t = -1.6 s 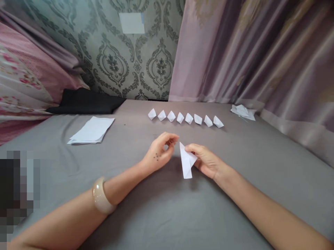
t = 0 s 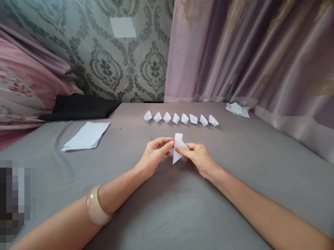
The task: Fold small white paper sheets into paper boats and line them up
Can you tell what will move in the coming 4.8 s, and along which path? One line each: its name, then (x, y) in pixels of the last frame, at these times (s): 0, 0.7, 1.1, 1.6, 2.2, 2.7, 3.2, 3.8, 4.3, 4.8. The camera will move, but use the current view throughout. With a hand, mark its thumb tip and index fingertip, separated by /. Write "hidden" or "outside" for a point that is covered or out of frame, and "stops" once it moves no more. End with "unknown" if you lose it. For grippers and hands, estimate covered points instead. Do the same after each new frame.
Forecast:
white paper sheet folded into a boat: (178, 148) (174, 144) (174, 142) stops
right hand: (177, 147)/(178, 153) (181, 148)/(175, 141) (180, 151)/(173, 136) (180, 149)/(174, 140) (181, 145)/(179, 141) (181, 142)/(181, 140) (181, 151)/(171, 140) (179, 150)/(171, 138) (180, 146)/(177, 144) (177, 141)/(174, 142)

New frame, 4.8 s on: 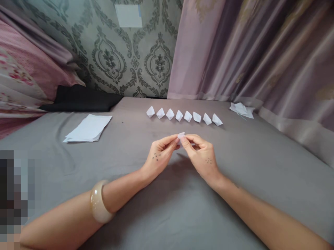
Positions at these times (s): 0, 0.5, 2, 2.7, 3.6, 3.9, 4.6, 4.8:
white paper sheet folded into a boat: (181, 138) (182, 140) (185, 144) (180, 148) (166, 140) (165, 142) stops
left hand: (181, 141)/(184, 135) (181, 143)/(185, 135) (184, 147)/(189, 139) (181, 139)/(183, 140) (168, 128)/(169, 128) (169, 130)/(170, 129) (167, 131)/(167, 133) (167, 131)/(167, 134)
right hand: (183, 139)/(179, 140) (183, 138)/(181, 139) (184, 145)/(186, 140) (185, 147)/(184, 143) (168, 130)/(168, 133) (170, 132)/(169, 136) stops

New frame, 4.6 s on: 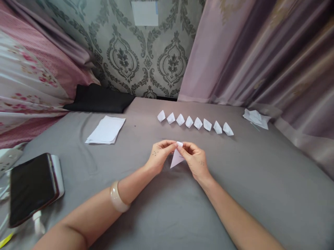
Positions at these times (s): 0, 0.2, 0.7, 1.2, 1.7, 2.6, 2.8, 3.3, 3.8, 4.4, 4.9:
white paper sheet folded into a boat: (177, 156) (176, 157) (174, 158) (175, 159) (174, 158) (176, 160) (177, 161) (178, 162) (178, 161) (185, 154) (185, 155)
left hand: (179, 145)/(178, 145) (178, 145)/(178, 146) (177, 146)/(176, 147) (178, 146)/(178, 147) (176, 145)/(179, 146) (180, 145)/(178, 148) (180, 145)/(177, 150) (180, 148)/(178, 150) (179, 146)/(177, 149) (184, 150)/(184, 149) (185, 151)/(184, 152)
right hand: (179, 146)/(179, 145) (180, 146)/(179, 146) (180, 149)/(176, 147) (182, 152)/(175, 145) (181, 155)/(175, 144) (178, 149)/(175, 149) (178, 150)/(175, 150) (178, 150)/(178, 152) (179, 151)/(177, 152) (188, 145)/(186, 146) (190, 146)/(188, 146)

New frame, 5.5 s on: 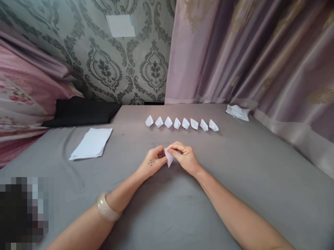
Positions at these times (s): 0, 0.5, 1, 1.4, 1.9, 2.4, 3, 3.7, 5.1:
white paper sheet folded into a boat: (169, 157) (166, 148) (163, 151) (162, 151) (166, 156) (170, 156) (167, 157) (166, 157) (168, 154)
left hand: (171, 156)/(169, 156) (162, 153)/(162, 153) (161, 154)/(165, 145) (159, 154)/(164, 146) (163, 156)/(166, 145) (168, 158)/(171, 146) (169, 150)/(169, 152) (168, 149)/(168, 152) (167, 152)/(163, 158)
right hand: (169, 150)/(167, 149) (169, 153)/(168, 155) (168, 156)/(167, 160) (169, 156)/(168, 158) (170, 146)/(168, 150) (173, 148)/(173, 151) (171, 145)/(168, 149) (167, 153)/(167, 155) (168, 152)/(168, 157)

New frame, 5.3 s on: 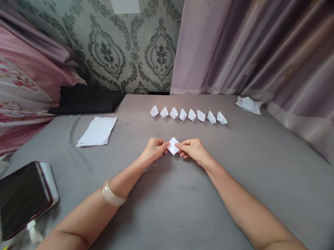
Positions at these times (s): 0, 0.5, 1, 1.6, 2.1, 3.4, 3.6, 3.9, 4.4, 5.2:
left hand: (170, 143)/(167, 151) (168, 146)/(169, 147) (169, 153)/(171, 152) (168, 150)/(169, 152) (166, 146)/(166, 149) (166, 145)/(165, 148) (166, 146)/(165, 148) (165, 146)/(168, 145) (167, 150)/(173, 151) (161, 156)/(164, 159)
right hand: (175, 145)/(177, 149) (178, 146)/(176, 145) (181, 153)/(170, 148) (176, 154)/(173, 152) (179, 147)/(177, 149) (179, 146)/(179, 150) (178, 146)/(179, 150) (178, 146)/(180, 149) (185, 144)/(181, 142) (174, 154)/(171, 149)

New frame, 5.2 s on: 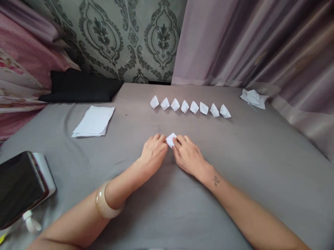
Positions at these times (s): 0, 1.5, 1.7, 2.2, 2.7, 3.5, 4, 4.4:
white paper sheet folded into a boat: (171, 140) (174, 139) (175, 132) (174, 133) (173, 138) stops
left hand: (161, 148)/(164, 151) (166, 134)/(166, 134) (172, 132)/(169, 131) (173, 137)/(172, 138) (169, 139)/(168, 140) (167, 141)/(167, 144) (166, 140)/(165, 143) (167, 141)/(164, 144)
right hand: (174, 147)/(172, 142) (175, 138)/(176, 134) (175, 135)/(175, 132) (174, 137)/(173, 134) (179, 139)/(174, 141) (178, 141)/(178, 145) stops

